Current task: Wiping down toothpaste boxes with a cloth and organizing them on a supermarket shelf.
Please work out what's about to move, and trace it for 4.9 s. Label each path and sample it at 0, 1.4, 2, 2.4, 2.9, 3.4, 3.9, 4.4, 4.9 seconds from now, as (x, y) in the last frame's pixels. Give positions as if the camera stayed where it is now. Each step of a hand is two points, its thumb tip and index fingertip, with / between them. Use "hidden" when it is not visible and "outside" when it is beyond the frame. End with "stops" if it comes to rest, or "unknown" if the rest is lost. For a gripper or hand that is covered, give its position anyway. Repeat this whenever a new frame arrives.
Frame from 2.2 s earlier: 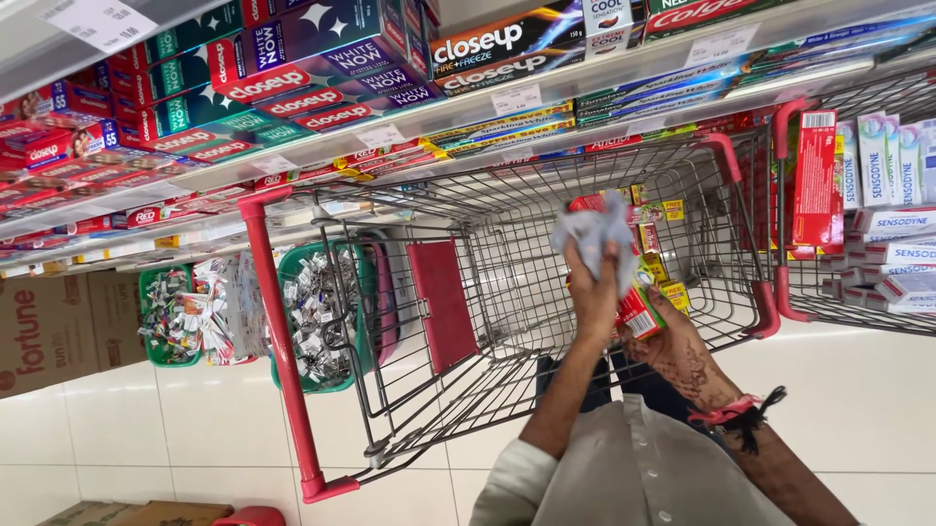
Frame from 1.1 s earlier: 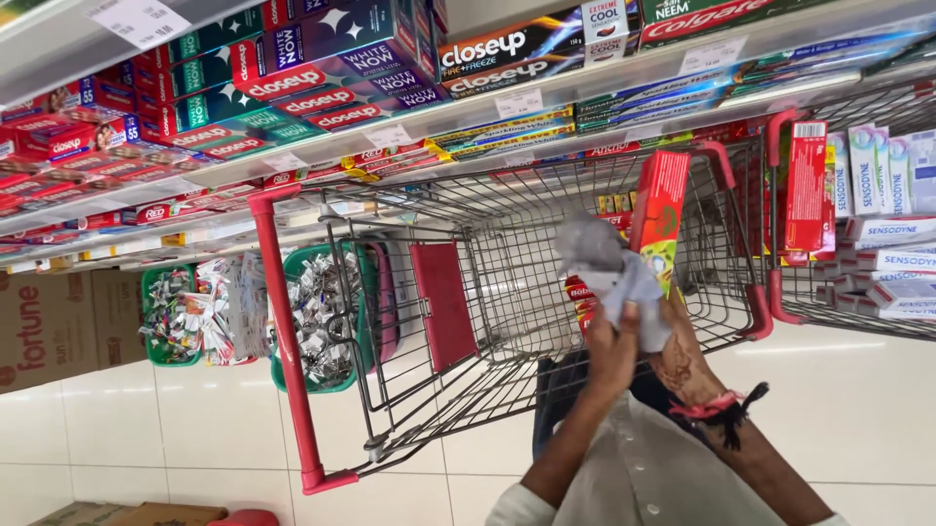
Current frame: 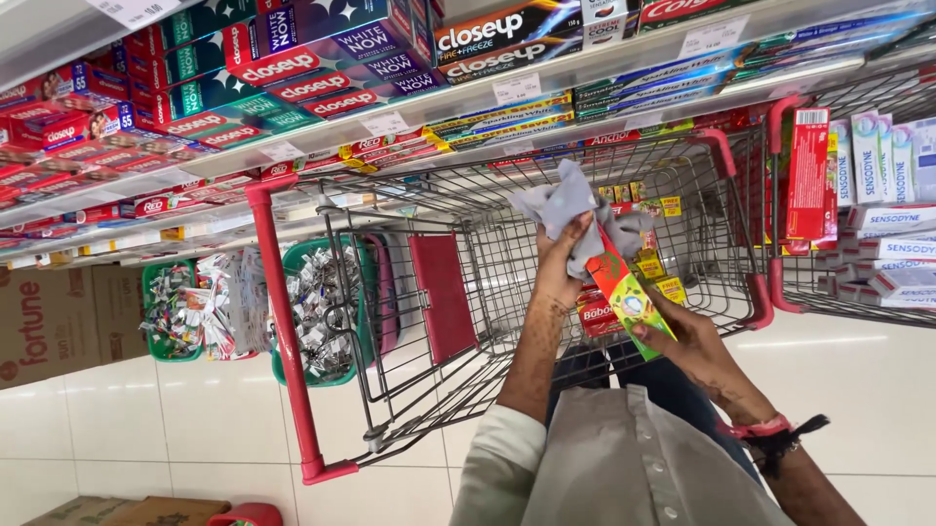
grey cloth: (573, 212) (556, 239) (545, 221) hidden hidden hidden hidden hidden hidden
red Babool toothpaste box: (620, 289) (666, 270) (624, 248) (648, 205) outside outside outside outside outside
left hand: (584, 223)/(573, 202) (561, 245)/(550, 238) (558, 242)/(543, 226) (552, 217)/(521, 181) outside outside outside outside outside
right hand: (641, 330)/(643, 290) (692, 310)/(707, 271) (686, 269)/(698, 236) (742, 224)/(757, 180) outside outside outside outside outside

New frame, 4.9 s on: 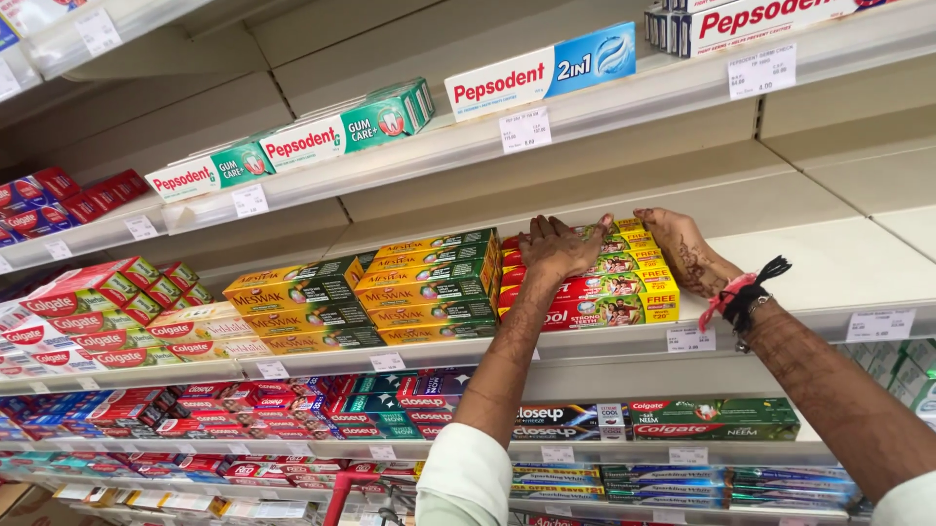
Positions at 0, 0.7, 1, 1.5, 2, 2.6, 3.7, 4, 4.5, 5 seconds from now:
left hand: (610, 222)/(551, 215) (623, 522)/(608, 502) outside outside outside outside outside outside outside outside
right hand: (638, 212)/(612, 232) (752, 514)/(753, 508) outside outside outside outside outside outside outside outside

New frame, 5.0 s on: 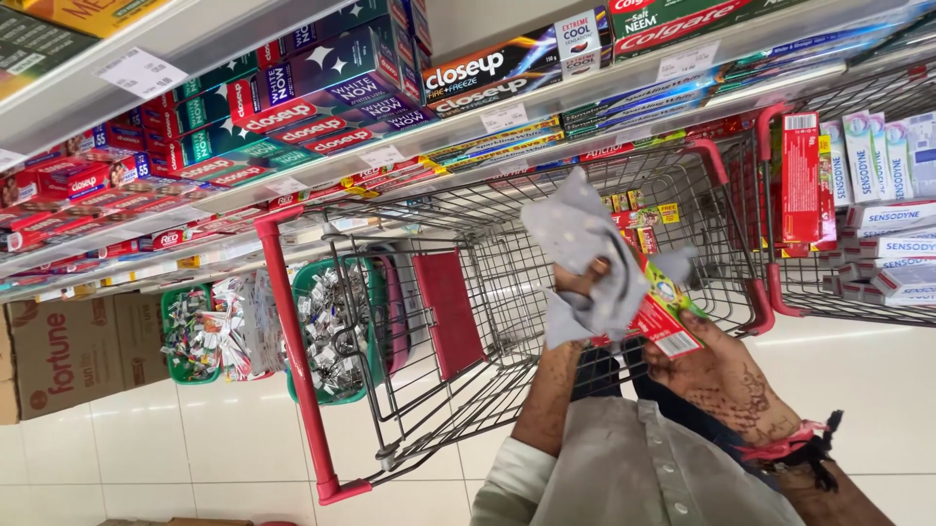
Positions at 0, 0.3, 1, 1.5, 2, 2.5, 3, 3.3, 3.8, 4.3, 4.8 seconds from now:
grey cloth: (588, 256) (593, 262) (584, 260) (553, 256) (539, 275) (570, 287) stops
red Babool toothpaste box: (652, 304) (654, 304) (645, 312) (641, 299) (654, 291) (639, 259) (651, 199) outside outside outside outside
left hand: (608, 278)/(607, 244) (628, 291)/(634, 276) (609, 271)/(613, 249) (575, 273)/(574, 247) (546, 269)/(529, 253) (563, 235)/(563, 213) (550, 225)/(502, 183) (501, 43)/outside outside outside outside
right hand: (688, 310)/(657, 309) (677, 303)/(646, 305) (682, 317)/(649, 328) (678, 347)/(666, 341) (687, 346)/(725, 317) (699, 299)/(720, 244) (740, 210)/(766, 139) (807, 15)/outside outside outside outside

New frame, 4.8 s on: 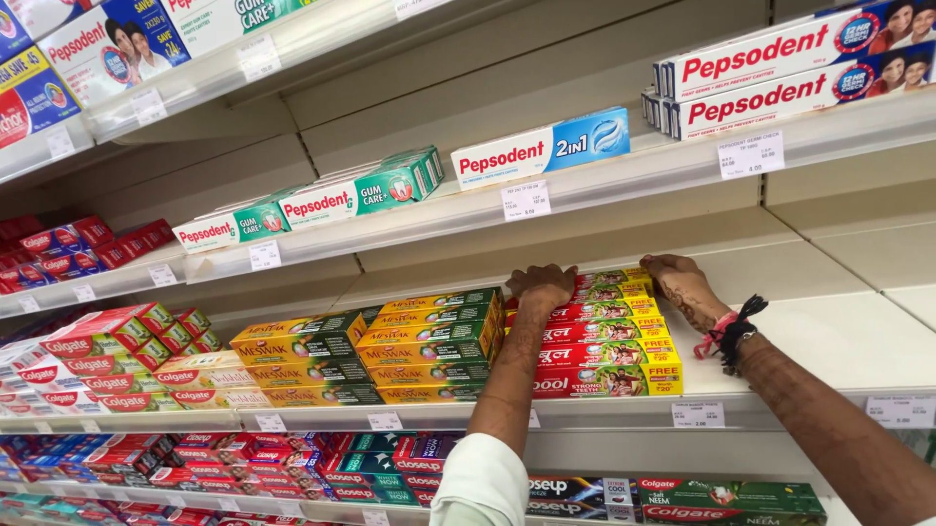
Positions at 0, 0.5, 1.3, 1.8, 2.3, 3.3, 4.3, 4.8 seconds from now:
left hand: (575, 269)/(551, 282) (572, 270)/(550, 284) outside outside outside outside outside outside
right hand: (646, 261)/(641, 269) (638, 264)/(619, 282) (814, 480)/(824, 458) outside outside outside outside outside

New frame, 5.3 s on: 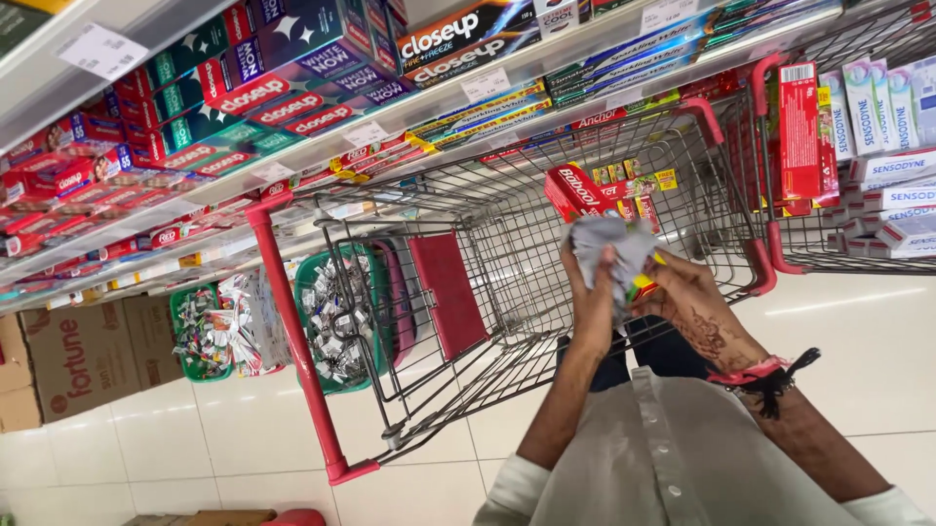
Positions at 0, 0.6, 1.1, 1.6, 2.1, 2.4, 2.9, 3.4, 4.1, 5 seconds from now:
grey cloth: (611, 251) (611, 246) (572, 219) (543, 178) (577, 220) (595, 219) (545, 211) (582, 266) stops
red Babool toothpaste box: (600, 226) (615, 278) (611, 261) (602, 249) (607, 204) (603, 215) (639, 249) (624, 211) outside outside
left hand: (606, 253)/(570, 230) (579, 253)/(593, 240) (553, 248)/(565, 222) (507, 201)/(525, 175) (584, 250)/(593, 232) (608, 246)/(590, 227) (520, 212)/(519, 203) (533, 222)/(503, 191) outside outside
right hand: (656, 267)/(630, 258) (654, 288)/(621, 289) (641, 296)/(601, 316) (641, 279)/(609, 289) (658, 256)/(634, 251) (645, 281)/(653, 230) (699, 279)/(692, 239) (714, 218)/(740, 143) outside outside

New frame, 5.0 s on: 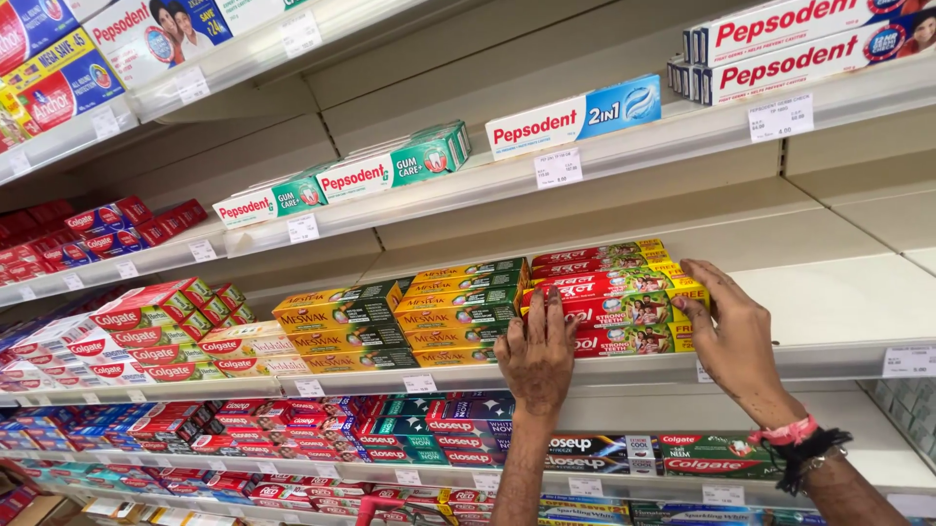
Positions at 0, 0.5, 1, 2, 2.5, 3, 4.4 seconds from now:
left hand: (573, 318)/(546, 298) (576, 326)/(552, 300) outside outside outside outside outside
right hand: (682, 299)/(686, 264) (682, 307)/(701, 261) outside outside outside outside outside

